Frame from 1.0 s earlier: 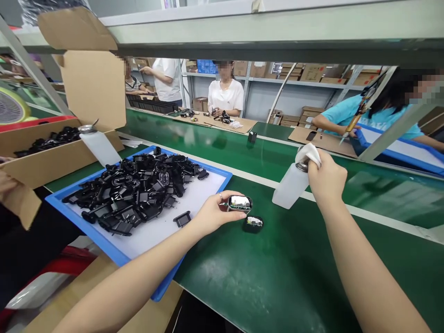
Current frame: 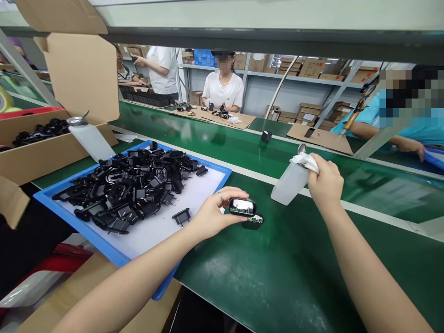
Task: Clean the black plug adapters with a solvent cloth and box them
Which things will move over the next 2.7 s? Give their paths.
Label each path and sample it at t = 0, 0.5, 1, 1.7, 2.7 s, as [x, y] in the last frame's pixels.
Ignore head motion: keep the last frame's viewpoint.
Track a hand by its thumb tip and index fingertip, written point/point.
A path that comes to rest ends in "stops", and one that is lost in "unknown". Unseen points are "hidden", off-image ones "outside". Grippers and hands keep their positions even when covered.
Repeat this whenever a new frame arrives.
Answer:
white cleaning cloth: [305, 162] [251, 227] [269, 282] [308, 265] [308, 265]
black adapter body: [242, 207] [252, 275] [217, 264] [233, 266] [227, 264]
black pronged plug cap: [182, 216] [182, 216] [182, 216] [182, 214] [242, 259]
left hand: [247, 219]/[248, 198] [258, 272]/[258, 261] [228, 272]/[221, 253] [168, 221]/[176, 219] [234, 284]/[228, 248]
right hand: [317, 166]/[308, 154] [255, 228]/[244, 229] [277, 279]/[261, 265] [277, 258]/[272, 233] [241, 268]/[232, 264]

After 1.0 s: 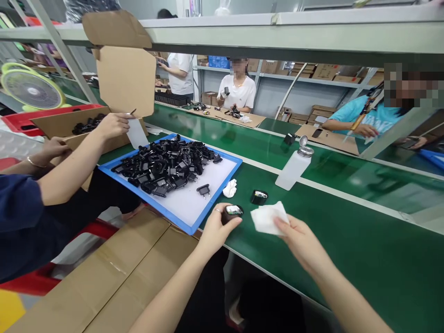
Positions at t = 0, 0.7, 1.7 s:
white cleaning cloth: [268, 218] [297, 217] [297, 217]
black adapter body: [232, 215] [243, 223] [238, 221]
black pronged plug cap: [203, 190] [204, 187] [250, 217]
left hand: [240, 218]/[235, 208] [196, 188]/[201, 189] [244, 229]/[240, 209]
right hand: [273, 215]/[264, 213] [276, 216]/[273, 201] [249, 218]/[243, 216]

